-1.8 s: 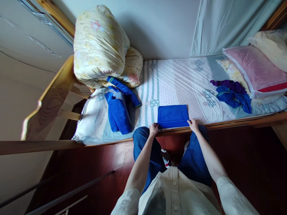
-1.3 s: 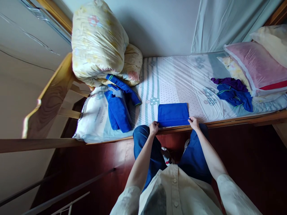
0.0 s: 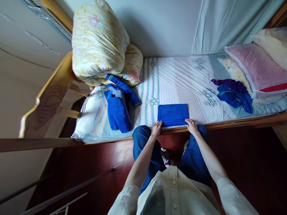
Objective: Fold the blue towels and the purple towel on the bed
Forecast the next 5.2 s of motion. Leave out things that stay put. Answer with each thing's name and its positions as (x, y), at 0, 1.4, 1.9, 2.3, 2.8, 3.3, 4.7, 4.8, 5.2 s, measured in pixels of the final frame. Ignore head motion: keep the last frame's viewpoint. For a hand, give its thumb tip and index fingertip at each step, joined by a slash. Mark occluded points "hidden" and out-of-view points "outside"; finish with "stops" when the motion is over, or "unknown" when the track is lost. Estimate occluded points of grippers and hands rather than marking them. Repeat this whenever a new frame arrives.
left hand: (158, 128)/(164, 121) (158, 121)/(158, 120) (157, 122)/(157, 121) (156, 121)/(157, 121) (156, 122)/(157, 122) (156, 123)/(158, 123) (158, 128)/(161, 121) (157, 129)/(161, 122) (158, 127)/(161, 122)

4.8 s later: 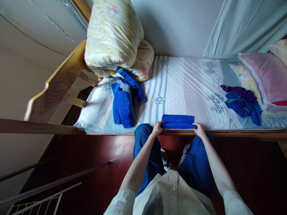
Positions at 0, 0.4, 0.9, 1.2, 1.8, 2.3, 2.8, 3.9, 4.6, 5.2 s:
blue towel: (178, 122) (178, 121) (177, 122) (177, 124) (178, 123) (178, 122) (172, 117) (142, 96) (142, 97) (138, 94)
left hand: (160, 129)/(165, 123) (161, 127)/(164, 122) (161, 122)/(161, 121) (161, 122)/(161, 123) (165, 123)/(162, 123) (166, 122)/(163, 121) (159, 113)/(157, 110) (146, 106)/(142, 103) (147, 108)/(139, 104) (150, 116)/(146, 107)
right hand: (193, 128)/(191, 124) (193, 127)/(191, 123) (193, 124)/(194, 120) (194, 124)/(194, 121) (194, 125)/(195, 123) (188, 121)/(187, 114) (163, 119)/(162, 114) (126, 93)/(130, 91) (124, 94)/(131, 87) (160, 109)/(165, 100)

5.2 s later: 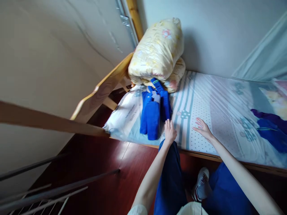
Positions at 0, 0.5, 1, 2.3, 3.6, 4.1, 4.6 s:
blue towel with green trim: (272, 133) (272, 133) (272, 133) (218, 163) (207, 208) (179, 185) (190, 181)
left hand: (174, 131)/(171, 120) (186, 147)/(187, 141) (183, 146)/(185, 141) (221, 203)/(231, 200) outside unknown
right hand: (191, 127)/(194, 117) (264, 151)/(265, 149) (259, 132)/(261, 130) (239, 205)/(239, 199) outside outside outside

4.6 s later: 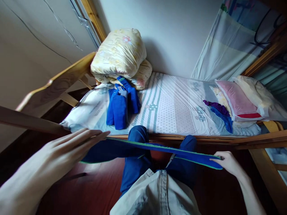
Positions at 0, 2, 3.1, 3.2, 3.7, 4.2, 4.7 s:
blue towel with green trim: (150, 151) (185, 99) (174, 114) (174, 115) (172, 116) (175, 118) (175, 118)
left hand: (84, 155)/(102, 135) (145, 79)/(146, 82) (144, 125)/(145, 128) (143, 127)/(144, 129) (160, 120)/(161, 119) (163, 124)/(162, 120) (163, 124)/(163, 120)
right hand: (208, 157)/(213, 163) (227, 99)/(227, 100) (204, 132)/(200, 131) (204, 133)/(200, 133) (191, 124)/(191, 122) (162, 122)/(161, 117) (187, 122)/(187, 118)

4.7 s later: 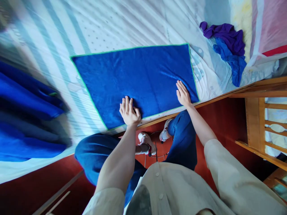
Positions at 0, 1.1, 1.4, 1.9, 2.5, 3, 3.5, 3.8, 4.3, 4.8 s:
left hand: (135, 107)/(132, 97) (154, 99)/(152, 89) (136, 100)/(131, 91) (156, 92)/(153, 81) (87, 59)/(71, 53) (134, 99)/(130, 89) (137, 98)/(132, 87) stops
right hand: (176, 90)/(174, 81) (186, 89)/(188, 79) (186, 89)/(187, 78) (186, 88)/(188, 78) (186, 88)/(188, 79) (187, 88)/(188, 79) (188, 86)/(189, 77) (160, 80)/(159, 68) (162, 70)/(161, 58) (183, 51)/(186, 44)

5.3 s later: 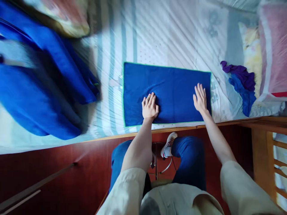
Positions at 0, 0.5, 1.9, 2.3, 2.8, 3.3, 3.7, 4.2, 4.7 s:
blue towel with green trim: (168, 95) (168, 95) (168, 95) (168, 95) (170, 95) (170, 96) (172, 95) (175, 92) (191, 97)
left hand: (157, 104)/(156, 94) (137, 126)/(130, 117) (132, 125)/(132, 120) (173, 94)/(176, 88) (172, 72)/(174, 70) (172, 68)/(171, 67) (175, 64)/(173, 59) (171, 39)/(173, 36) unknown
right hand: (195, 94)/(195, 86) (210, 140)/(210, 132) (172, 124)/(172, 125) (172, 122)/(170, 121) (172, 122)/(166, 121) (172, 122)/(165, 121) (174, 123)/(168, 122) (187, 123)/(182, 124) (259, 139)/(238, 124)

